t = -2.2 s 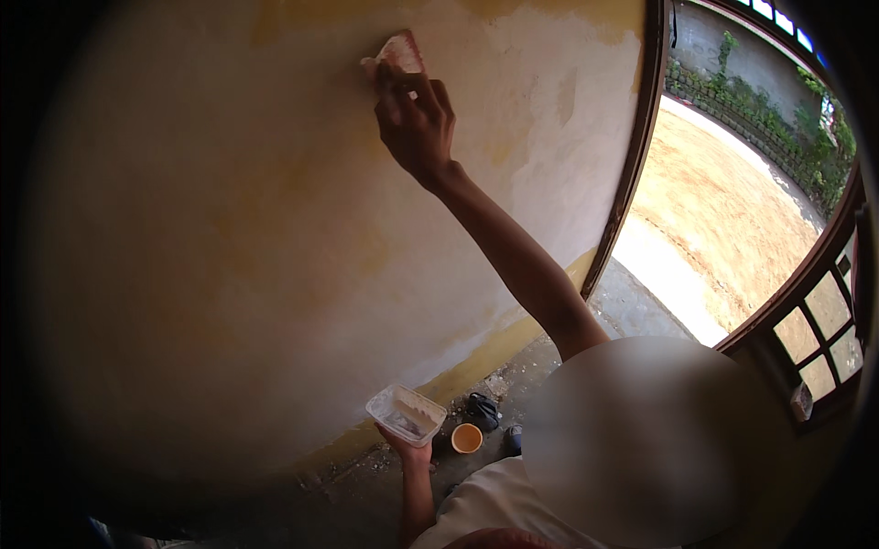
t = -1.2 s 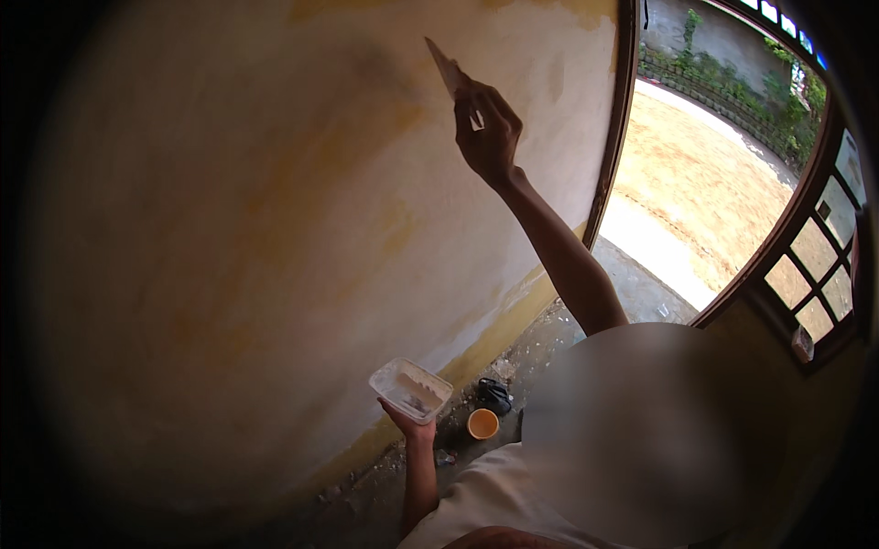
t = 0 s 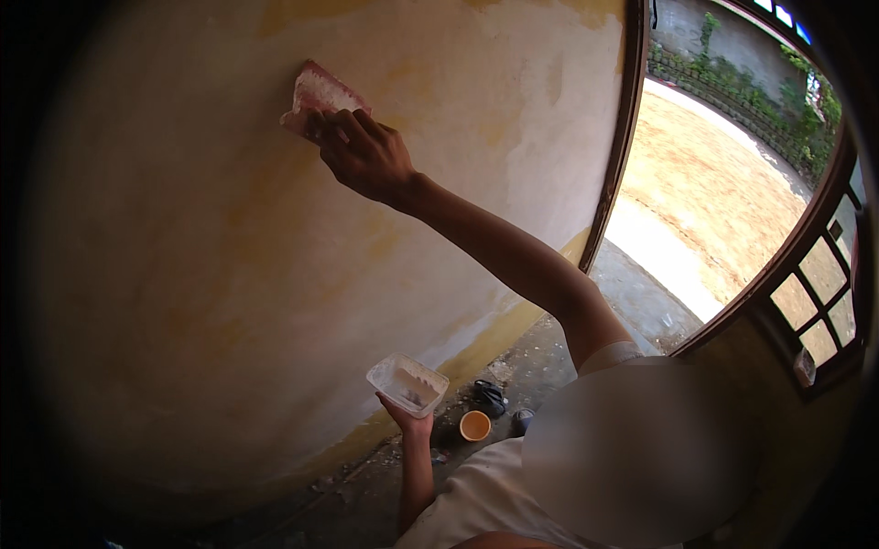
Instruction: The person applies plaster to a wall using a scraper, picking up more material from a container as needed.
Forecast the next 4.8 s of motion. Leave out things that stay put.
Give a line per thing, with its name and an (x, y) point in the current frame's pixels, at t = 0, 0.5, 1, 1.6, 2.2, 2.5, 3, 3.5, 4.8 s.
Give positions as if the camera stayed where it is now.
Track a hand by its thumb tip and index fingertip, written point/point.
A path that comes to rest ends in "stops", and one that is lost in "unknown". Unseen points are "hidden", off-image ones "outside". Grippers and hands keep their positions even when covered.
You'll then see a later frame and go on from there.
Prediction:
red plastic scraper: (321, 102) (519, 80) (410, 351) (416, 412) (396, 442) (390, 453) (384, 472) (379, 467) hidden
clear plastic plaster container: (408, 384) (403, 390) (398, 396) (411, 422) (393, 453) (390, 461) (390, 464) (388, 470) (393, 475)
right hand: (330, 140)/(319, 120) (520, 89)/(523, 77) (429, 345)/(429, 339) (428, 408)/(430, 406) (408, 446)/(406, 442) (403, 456)/(404, 453) (394, 475)/(392, 472) (399, 474)/(394, 470) unknown

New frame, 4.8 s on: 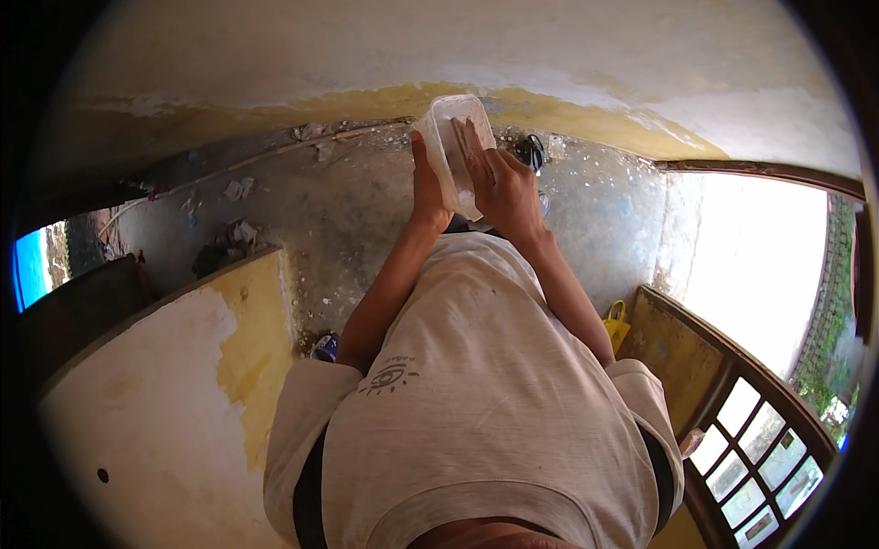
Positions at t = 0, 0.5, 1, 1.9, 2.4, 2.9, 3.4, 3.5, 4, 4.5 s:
red plastic scraper: hidden (477, 143) (484, 147) (474, 151) (475, 150) (502, 135) (498, 152) (490, 159) (502, 145) (499, 148)
left hand: (410, 136)/(453, 124) (404, 139)/(446, 124) (415, 134)/(458, 123) (406, 136)/(454, 125) (413, 131)/(456, 123) (412, 133)/(455, 123) (421, 134)/(469, 128) (427, 133)/(472, 129) (411, 138)/(462, 126) (411, 132)/(461, 125)

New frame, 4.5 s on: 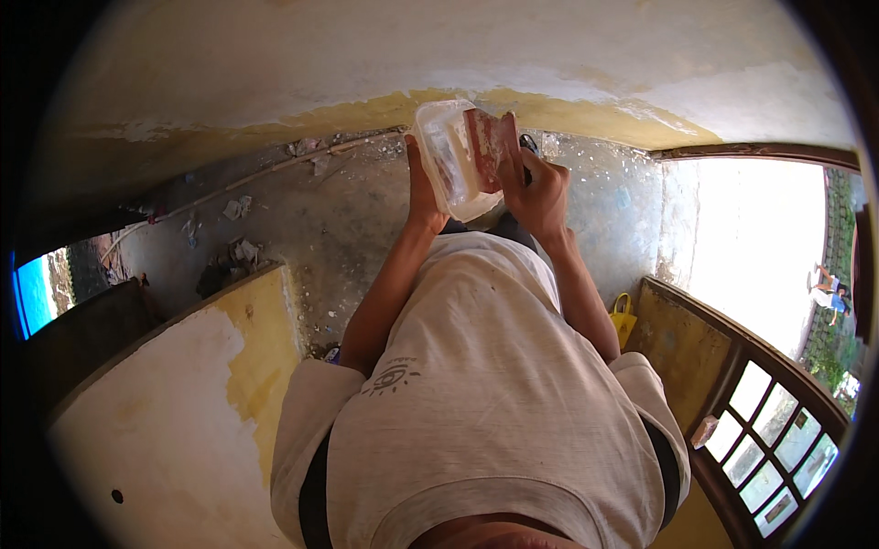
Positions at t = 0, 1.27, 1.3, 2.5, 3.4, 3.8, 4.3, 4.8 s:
red plastic scraper: (490, 148) (500, 150) (500, 150) (491, 157) (485, 152) (449, 162) (463, 158) (482, 159)
left hand: (403, 139)/(452, 129) (416, 133)/(465, 126) (416, 133)/(465, 127) (419, 135)/(474, 129) (406, 137)/(457, 125) (420, 148)/(445, 127) (404, 145)/(447, 127) (409, 145)/(467, 135)
right hand: (506, 158)/(514, 171) (516, 156)/(524, 169) (518, 156)/(524, 168) (502, 162)/(513, 176) (496, 156)/(506, 169) (467, 170)/(483, 181) (477, 168)/(489, 180) (500, 164)/(512, 179)

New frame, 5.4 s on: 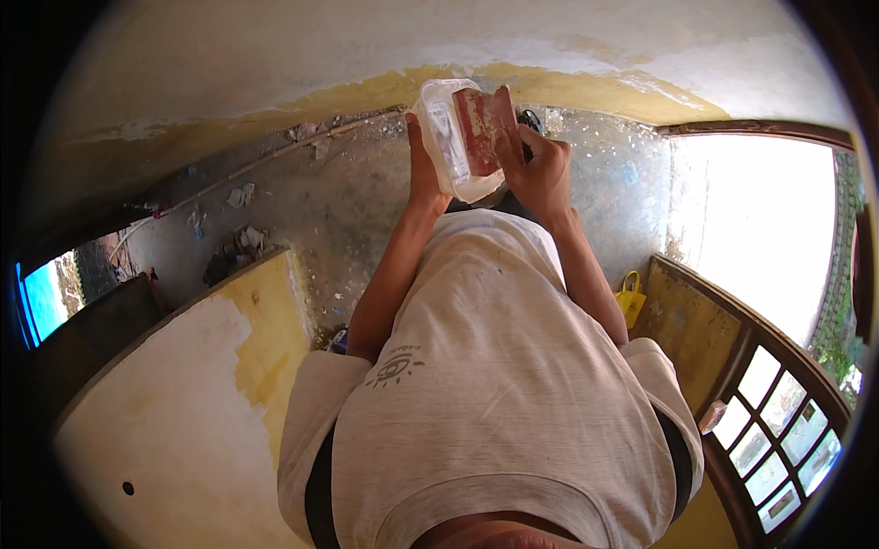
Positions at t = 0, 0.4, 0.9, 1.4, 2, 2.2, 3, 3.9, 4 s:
red plastic scraper: (485, 130) (468, 139) (480, 137) (470, 139) (480, 135) (471, 141) (478, 135) (463, 133) (477, 126)
right hand: (498, 139)/(510, 153) (481, 148)/(494, 160) (488, 145)/(501, 156) (482, 142)/(493, 152) (489, 144)/(500, 155) (480, 150)/(493, 161) (493, 138)/(505, 153) (467, 145)/(482, 154) (483, 136)/(495, 148)

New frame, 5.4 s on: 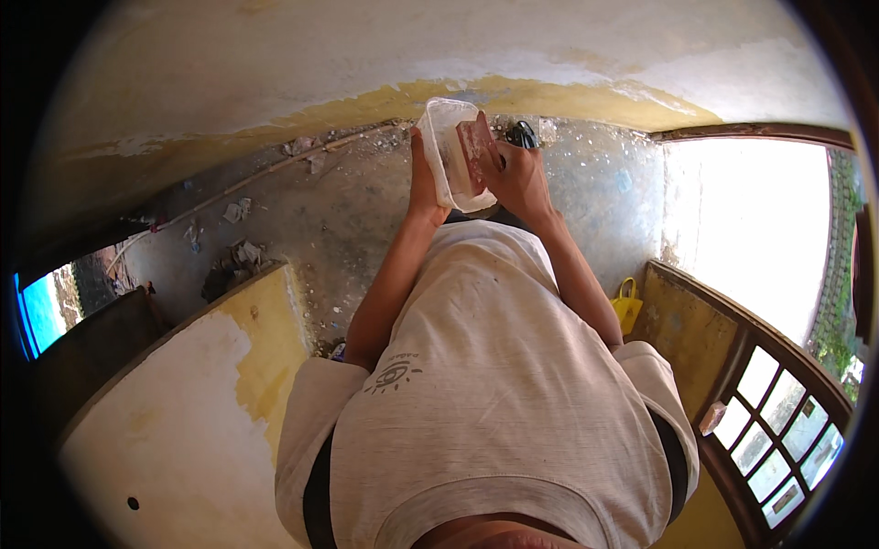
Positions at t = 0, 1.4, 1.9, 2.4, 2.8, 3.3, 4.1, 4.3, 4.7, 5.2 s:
right hand: (486, 154)/(496, 163) (490, 150)/(497, 161) (494, 146)/(508, 163) (494, 149)/(510, 163) (500, 145)/(512, 162) (495, 153)/(508, 165) (499, 149)/(505, 162) (505, 149)/(513, 163) (493, 155)/(506, 169) (497, 153)/(508, 164)

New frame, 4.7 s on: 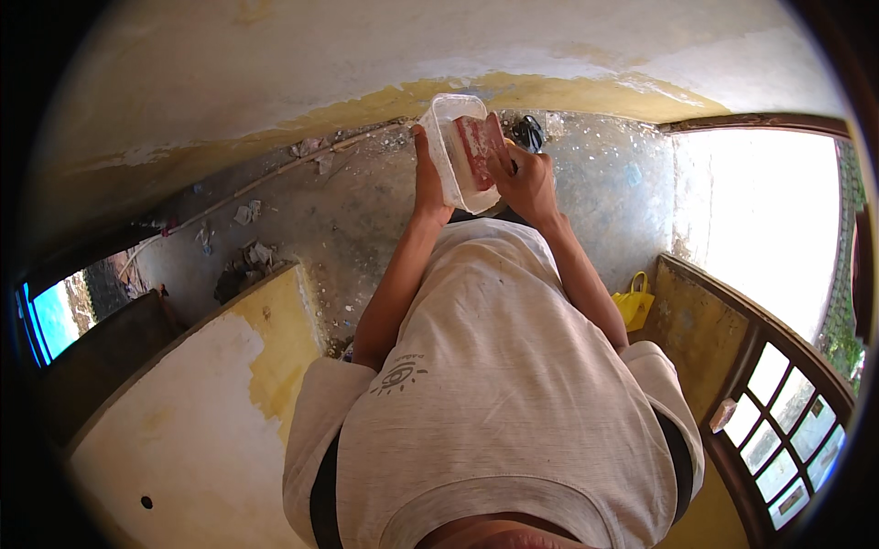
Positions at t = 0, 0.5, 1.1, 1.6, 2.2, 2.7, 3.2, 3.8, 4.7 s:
red plastic scraper: (482, 150) (489, 143) (493, 139) (470, 147) (464, 147) (479, 143) (479, 149) (479, 149) (486, 140)
right hand: (494, 156)/(508, 169) (498, 153)/(510, 164) (501, 150)/(515, 165) (485, 157)/(498, 164) (471, 157)/(487, 169) (484, 158)/(496, 172) (484, 164)/(497, 177) (487, 160)/(499, 177) (491, 153)/(502, 165)

